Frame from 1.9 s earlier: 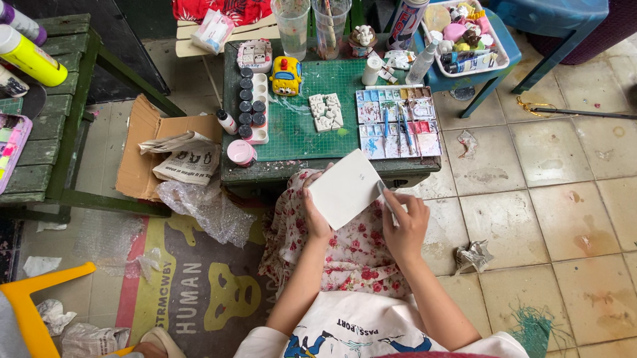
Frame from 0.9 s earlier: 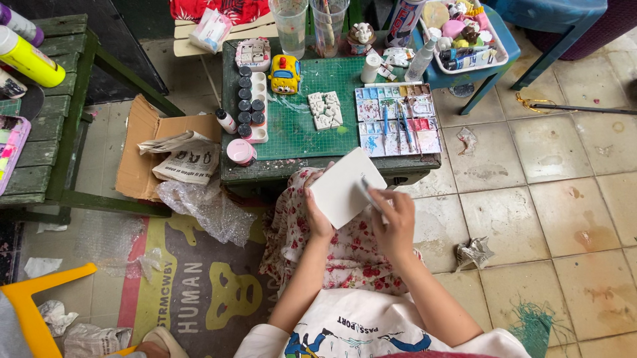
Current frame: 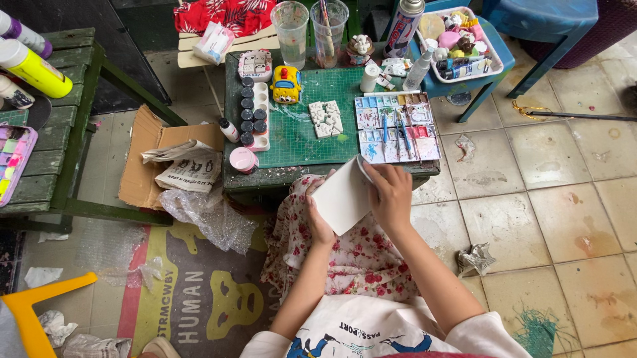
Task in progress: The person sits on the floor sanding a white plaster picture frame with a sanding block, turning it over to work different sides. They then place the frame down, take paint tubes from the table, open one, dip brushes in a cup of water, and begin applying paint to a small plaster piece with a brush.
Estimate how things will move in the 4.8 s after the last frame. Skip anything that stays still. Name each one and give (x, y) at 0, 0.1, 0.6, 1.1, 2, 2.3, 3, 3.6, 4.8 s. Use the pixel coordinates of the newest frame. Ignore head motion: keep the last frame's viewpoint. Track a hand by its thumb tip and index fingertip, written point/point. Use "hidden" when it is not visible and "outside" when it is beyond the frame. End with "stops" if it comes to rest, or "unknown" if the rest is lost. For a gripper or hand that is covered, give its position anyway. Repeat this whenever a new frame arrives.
white plaster picture frame: (342, 196) (343, 195) (343, 194) (343, 194) (351, 189) (348, 192) (352, 188) (355, 186) (339, 186)
round grey sandpaper disc: (365, 171) (351, 184) (360, 175) (356, 177) (332, 196) (344, 187) (318, 209) (323, 201) (365, 264)
left hand: (308, 196)/(323, 179) (307, 196)/(321, 179) (309, 194)/(325, 180) (304, 197)/(323, 180) (302, 197)/(331, 177) (303, 197)/(327, 178) (303, 197)/(330, 177) (309, 192)/(333, 176) (302, 185)/(307, 173)
right hand: (371, 184)/(363, 167) (363, 191)/(353, 175) (367, 190)/(358, 173) (359, 192)/(350, 175) (342, 208)/(334, 189) (349, 199)/(340, 183) (330, 225)/(320, 204) (345, 210)/(323, 202) (334, 246)/(327, 207)

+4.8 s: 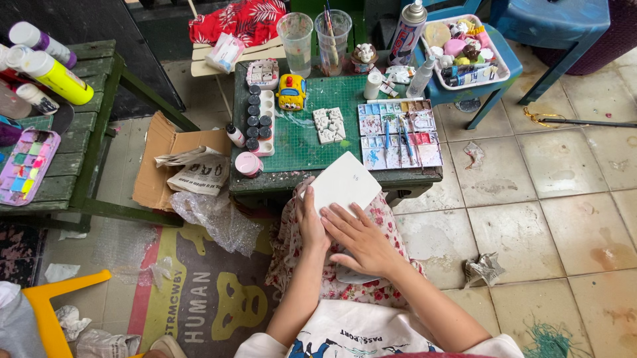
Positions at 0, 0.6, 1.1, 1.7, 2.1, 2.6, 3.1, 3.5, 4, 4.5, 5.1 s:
white plaster picture frame: (343, 191) (341, 197) (354, 198) (372, 179) (418, 192) (427, 180) (444, 198) (405, 179) (334, 158) (315, 159) (309, 161)
small white textured plaster tile: (329, 124) (329, 124) (329, 124) (329, 124) (329, 124) (331, 128) (333, 126) (332, 115) (333, 110) stops
left hand: (307, 189)/(312, 178) (311, 192)/(317, 183) (316, 191)/(323, 177) (358, 195)/(362, 166) (385, 199)/(396, 177) (346, 160)/(331, 118) (350, 149)/(340, 116) (344, 135)/(331, 111) (320, 173)/(314, 158) (305, 163)/(293, 150) (301, 170)/(290, 156)
right hand: (336, 250)/(330, 211) (346, 213)/(350, 168) (371, 210)/(371, 188) (383, 194)/(388, 169) (430, 205)/(421, 183) (447, 193)/(444, 183) (464, 217)/(462, 208) (425, 197)/(426, 187) (353, 175)/(360, 151) (358, 190)/(357, 171) (366, 268)/(364, 259)

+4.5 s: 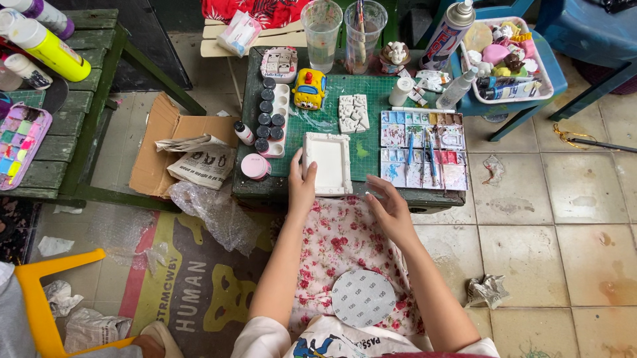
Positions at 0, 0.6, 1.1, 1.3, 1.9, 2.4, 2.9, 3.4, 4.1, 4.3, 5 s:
white plaster picture frame: (326, 163) (320, 164) (319, 164) (319, 164) (319, 164) (319, 164) (319, 165) (322, 165) (358, 171) (362, 178) (360, 194)
round grey sandpaper disc: (362, 297) (363, 301) (416, 225) (399, 209) (379, 211) (431, 180) (418, 141) stops
left hand: (315, 161)/(303, 146) (309, 167)/(299, 152) (340, 217)/(351, 216) (348, 205)/(382, 214) (366, 209)/(367, 201) (373, 186)/(365, 162) (334, 168)/(329, 154) (297, 156)/(296, 156) (326, 173)/(332, 162) (329, 179)/(335, 167) (337, 181)/(339, 175)
right hand: (368, 197)/(369, 177) (367, 281)/(366, 271) (431, 219)/(435, 211) (406, 214)/(408, 215) (399, 224)/(408, 207) (443, 196)/(443, 191) (433, 143)/(461, 119) (331, 171)/(344, 144) (373, 189)/(388, 168) (376, 200)/(389, 180) (381, 199)/(384, 185)

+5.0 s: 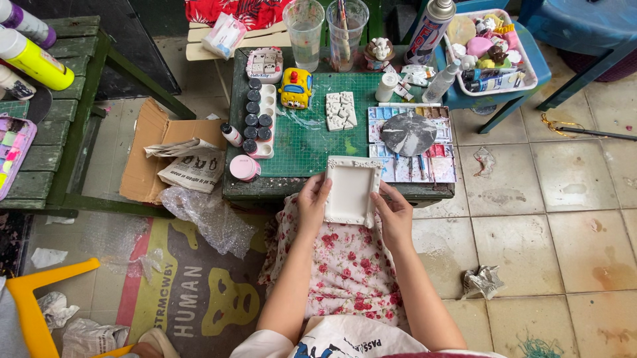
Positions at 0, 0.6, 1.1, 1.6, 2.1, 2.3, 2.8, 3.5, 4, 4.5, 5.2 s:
white plaster picture frame: (351, 191) (348, 227) (344, 229) (335, 237) stops
small orange paint jar: (264, 134) (264, 134) (264, 134) (264, 134) (267, 136) (265, 132) (302, 156) (340, 206) (334, 219) stops
black paint jar lid: (264, 132) (264, 132) (264, 132) (264, 132) (267, 134) (265, 128) (305, 151) (348, 197) (343, 212) (337, 213) (345, 210)
left hand: (330, 179)/(332, 173) (333, 213)/(322, 208) (336, 207)/(321, 188) (309, 175)/(301, 163) (278, 142)/(263, 130) (276, 133)/(260, 118) (314, 158)/(297, 138) (351, 212)/(339, 199) (350, 228)/(345, 236) (342, 229)/(333, 235) (343, 219)/(326, 235)
right hand: (374, 196)/(377, 182) (374, 226)/(376, 208) (369, 229)/(373, 206) (359, 234)/(369, 205) (384, 217)/(383, 198) (389, 215)/(384, 202) (374, 212)/(373, 199) (344, 194)/(352, 195) (343, 213)/(347, 207) (352, 225)/(336, 197) (355, 221)/(342, 200)

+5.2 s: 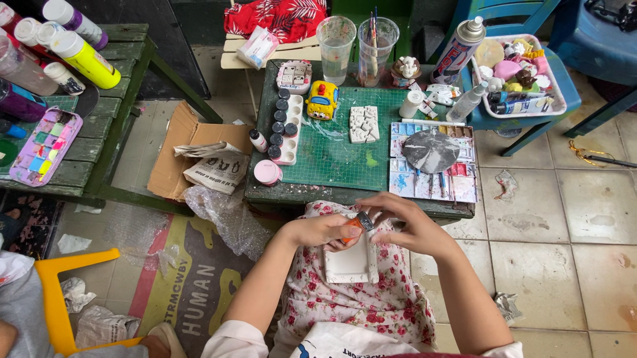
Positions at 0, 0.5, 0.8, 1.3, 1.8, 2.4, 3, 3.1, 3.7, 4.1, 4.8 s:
small orange paint jar: (351, 231) (347, 226) (333, 185) (336, 162) (338, 163) (335, 160) (341, 158) stops
black paint jar lid: (364, 221) (386, 212) (395, 188) (375, 174) (357, 165) stops
blue paint tube: (524, 106) (524, 106) (524, 106) (524, 106) (524, 106) (524, 106) (509, 115) (504, 117) (512, 115) (540, 124) (369, 241)
black paint tube cap: (500, 109) (500, 109) (500, 109) (500, 109) (500, 109) (500, 109) (484, 116) (481, 119) (487, 117) (569, 127) (402, 233)
left hand: (358, 231)/(340, 246) (346, 221)/(337, 243) (339, 195)/(338, 181) (346, 168)/(339, 150) (344, 170)/(337, 152) (337, 167)/(326, 143) (328, 179)/(308, 152) (323, 180)/(305, 155) (319, 185)/(304, 166) (314, 173)/(305, 159) (366, 253)/(358, 246)
right hand: (371, 234)/(359, 212) (383, 228)/(382, 210) (393, 200)/(403, 181) (369, 183)/(380, 157) (350, 173)/(359, 149) (359, 170)/(364, 156) (499, 122)/(492, 104) (493, 119)/(487, 110) (499, 109)/(499, 111) (533, 123)/(571, 115) (395, 227)/(391, 221)

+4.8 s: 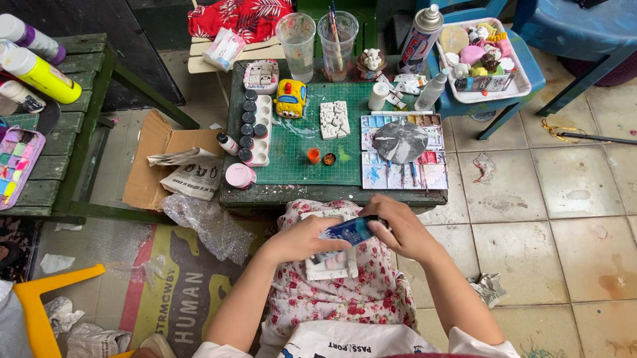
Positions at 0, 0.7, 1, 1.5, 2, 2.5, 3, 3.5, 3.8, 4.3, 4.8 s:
blue paint tube: (343, 236) (323, 236) (310, 212) (317, 198) (361, 210) (412, 169) (374, 159) (369, 157) (368, 158) (374, 153) (376, 158)
black paint tube cap: (377, 225) (357, 204) (370, 157) (345, 145) (337, 145) stops
left hand: (348, 247)/(341, 240) (322, 232)/(334, 238) (311, 213)/(323, 210) (330, 206)/(325, 191) (357, 214)/(358, 201) (366, 185)/(360, 157) (376, 172)/(370, 165) (372, 169)/(369, 161) (371, 171)/(363, 166) (374, 165)/(368, 160) (367, 136)/(373, 154)
right hand: (373, 219)/(370, 214) (367, 218)/(357, 204) (368, 169)/(371, 146) (345, 153)/(354, 133) (371, 218)/(373, 200) (413, 160)/(415, 155) (374, 128)/(368, 146) (367, 120)/(364, 143) (367, 121)/(366, 144) (379, 146)/(374, 131) (387, 150)/(377, 144)

